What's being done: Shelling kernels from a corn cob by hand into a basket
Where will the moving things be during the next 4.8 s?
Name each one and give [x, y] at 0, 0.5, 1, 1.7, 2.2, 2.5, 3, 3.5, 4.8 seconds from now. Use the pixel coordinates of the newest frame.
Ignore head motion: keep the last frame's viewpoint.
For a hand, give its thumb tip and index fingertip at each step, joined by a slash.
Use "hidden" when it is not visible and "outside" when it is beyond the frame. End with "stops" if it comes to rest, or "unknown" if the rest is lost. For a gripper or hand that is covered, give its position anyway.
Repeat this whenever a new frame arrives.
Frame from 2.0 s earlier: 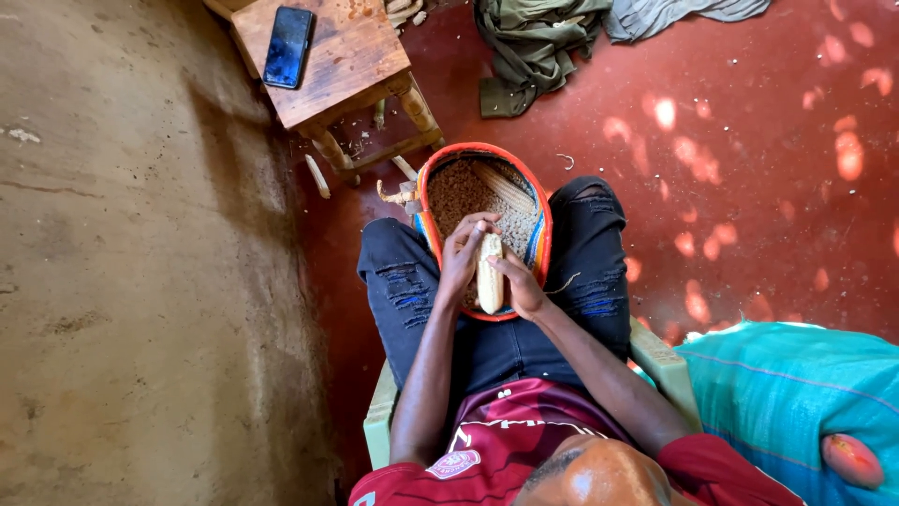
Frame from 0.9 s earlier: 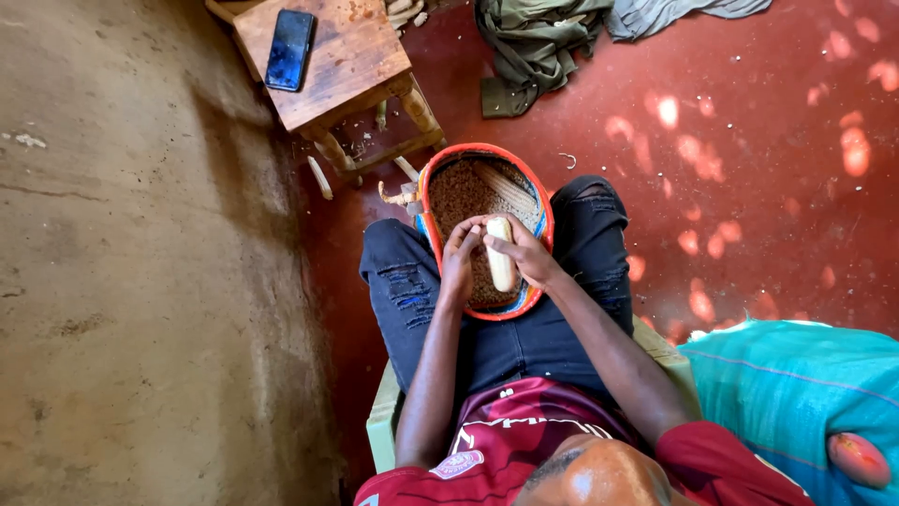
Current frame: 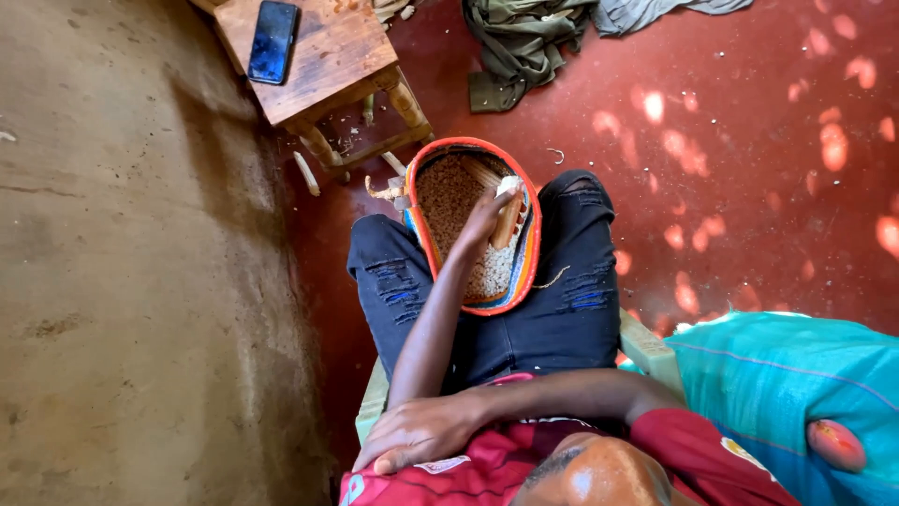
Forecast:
white corn cob: [507, 212] [490, 210] [471, 235] [487, 247] [481, 246] [484, 246] [492, 242] [486, 234] [464, 240]
left hand: [515, 188]/[517, 190] [489, 198]/[495, 188] [464, 218]/[463, 203] [472, 213]/[494, 205] [463, 216]/[477, 202] [464, 218]/[478, 202] [466, 218]/[475, 204] [478, 229]/[487, 212] [465, 220]/[470, 210]
right hand: [381, 470]/[356, 474] [425, 426]/[393, 420] [491, 217]/[501, 205] [478, 234]/[471, 218] [471, 230]/[465, 213] [471, 236]/[468, 215] [478, 225]/[475, 212] [481, 207]/[476, 195] [476, 233]/[463, 224]

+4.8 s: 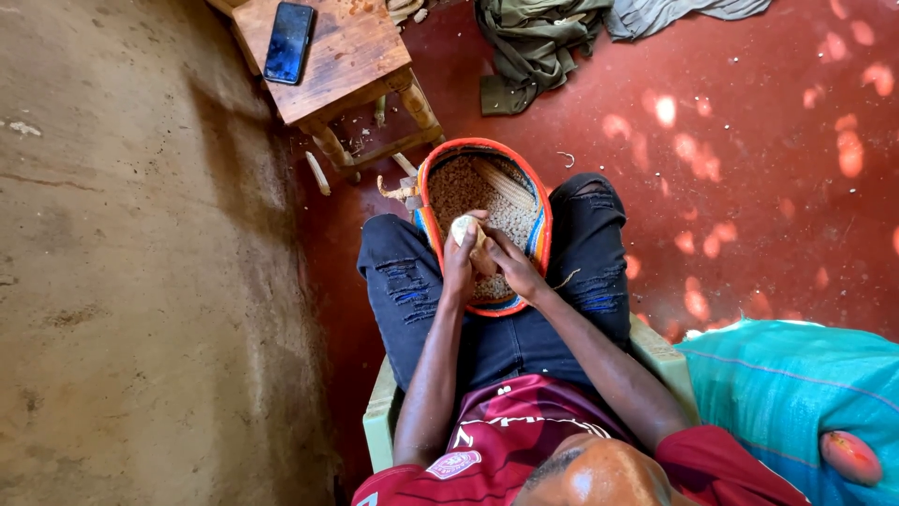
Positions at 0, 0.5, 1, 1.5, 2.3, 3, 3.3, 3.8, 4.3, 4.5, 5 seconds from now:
white corn cob: [473, 243] [499, 257] [504, 243] [501, 243] [498, 240] [498, 245] [492, 243] [483, 235] [481, 242] [478, 244] [472, 244]
left hand: [475, 223]/[480, 213] [489, 234]/[492, 209] [472, 222]/[481, 208] [475, 224]/[481, 211] [479, 225]/[483, 214] [482, 229]/[487, 215] [481, 227]/[478, 212] [469, 223]/[477, 199] [472, 221]/[477, 199] [477, 223]/[472, 209] [476, 220]/[464, 205]
right hand: [486, 236]/[473, 227] [491, 251]/[484, 231] [486, 238]/[487, 219] [483, 241]/[487, 215] [487, 237]/[488, 213] [483, 231]/[480, 224] [487, 226]/[480, 234] [487, 234]/[476, 247] [480, 244]/[482, 255] [477, 248]/[479, 259] [477, 238]/[479, 241]

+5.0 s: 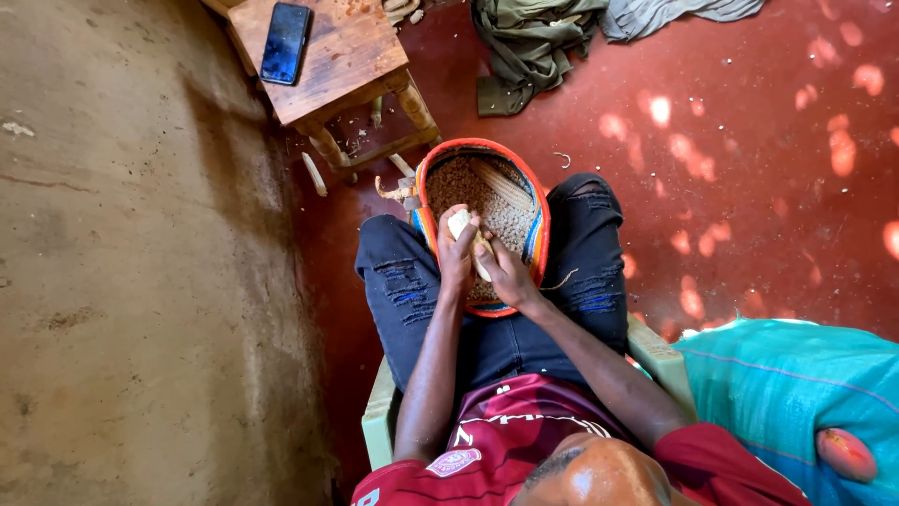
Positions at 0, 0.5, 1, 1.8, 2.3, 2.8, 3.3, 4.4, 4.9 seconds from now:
white corn cob: [471, 245] [472, 248] [498, 256] [483, 250] [482, 248] [479, 252] [480, 242] [482, 248] [477, 230]
left hand: [474, 221]/[462, 206] [465, 219]/[464, 207] [478, 220]/[498, 212] [465, 212]/[474, 219] [478, 216]/[468, 211] [470, 217]/[478, 222] [462, 214]/[480, 225] [464, 214]/[479, 221] [478, 222]/[474, 209]
right hand: [475, 238]/[477, 242] [478, 251]/[481, 237] [487, 246]/[481, 236] [480, 230]/[473, 220] [484, 229]/[472, 223] [484, 232]/[468, 235] [482, 229]/[467, 228] [489, 231]/[473, 231] [492, 227]/[485, 212]

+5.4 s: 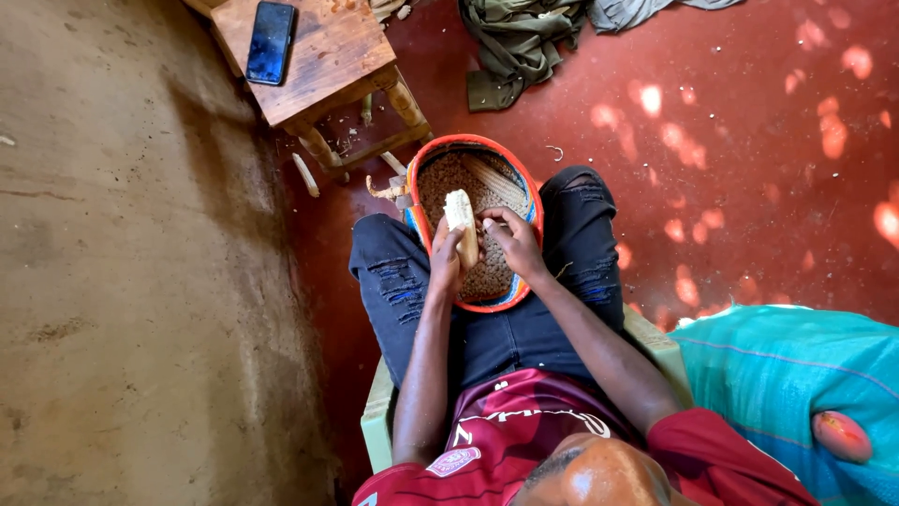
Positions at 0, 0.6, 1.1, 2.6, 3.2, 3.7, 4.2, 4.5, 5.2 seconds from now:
white corn cob: [462, 229] [457, 236] [471, 240] [488, 240] [479, 245] [484, 242] [480, 241] [481, 239] [472, 235]
left hand: [463, 229]/[462, 210] [475, 231]/[460, 214] [459, 216]/[472, 197] [469, 220]/[480, 208] [470, 223]/[467, 205] [476, 220]/[467, 205] [470, 215]/[460, 205] [474, 215]/[463, 204] [473, 231]/[469, 204]
right hand: [487, 220]/[481, 212] [486, 220]/[481, 216] [471, 235]/[459, 220] [470, 252]/[472, 230] [471, 248]/[467, 228] [470, 249]/[472, 234] [468, 250]/[466, 222] [477, 235]/[469, 224] [493, 213]/[484, 204]

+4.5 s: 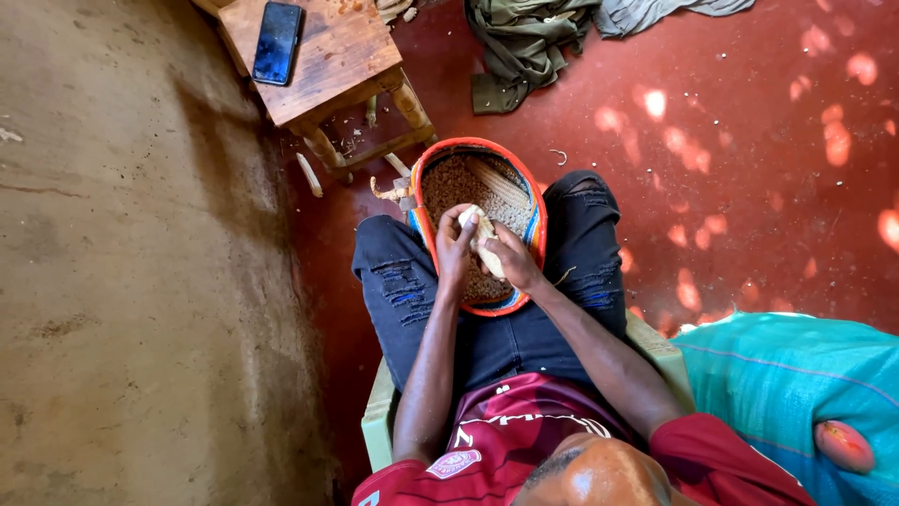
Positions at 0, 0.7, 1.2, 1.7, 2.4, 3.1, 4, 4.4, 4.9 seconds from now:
white corn cob: [485, 242] [476, 237] [475, 235] [475, 235] [487, 222] [488, 223] [476, 218] [463, 218] [477, 225]
left hand: [478, 217]/[467, 206] [478, 233]/[474, 207] [475, 237]/[468, 209] [465, 224]/[466, 213] [482, 238]/[478, 218] [472, 238]/[482, 222] [472, 226]/[481, 209] [460, 223]/[463, 207] [475, 234]/[468, 208]
right hand: [481, 237]/[474, 226] [498, 215]/[489, 207] [491, 223]/[487, 216] [470, 246]/[471, 225] [492, 218]/[494, 203] [491, 211]/[488, 203] [491, 205]/[483, 193] [493, 216]/[483, 209] [496, 213]/[488, 208]

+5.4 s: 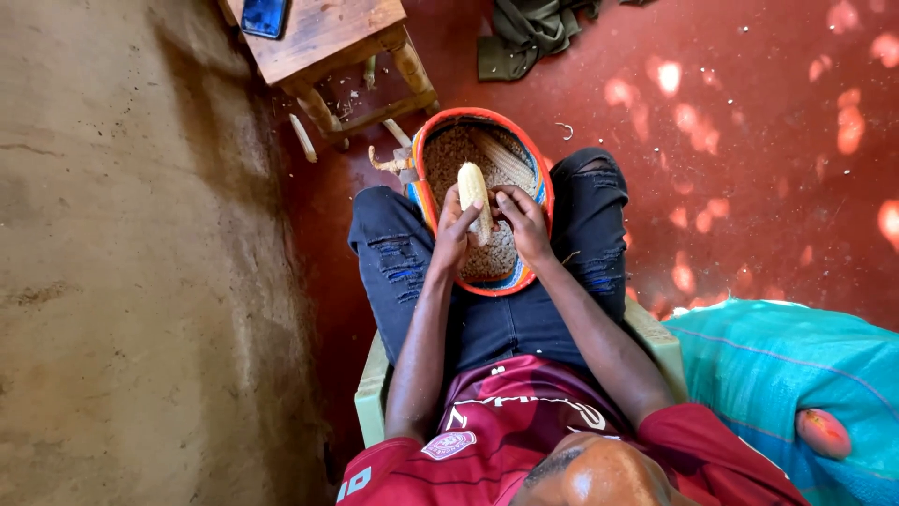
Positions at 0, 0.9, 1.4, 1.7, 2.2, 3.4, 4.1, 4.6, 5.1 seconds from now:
white corn cob: [475, 202] [471, 202] [475, 200] [466, 203] [478, 213] [489, 196] [490, 201] stops
left hand: [480, 203]/[475, 182] [478, 213]/[468, 179] [477, 207]/[470, 175] [479, 201]/[464, 178] [468, 192]/[478, 183] [472, 178]/[479, 163] [476, 179]/[487, 167] [477, 183]/[487, 167] [481, 186]/[486, 170]
right hand: [499, 194]/[490, 190] [497, 197]/[490, 193] [497, 198]/[490, 194] [485, 208]/[478, 199] [478, 219]/[469, 202] [473, 207]/[480, 175] [475, 209]/[481, 179] [476, 214]/[481, 182] [477, 208]/[484, 186]

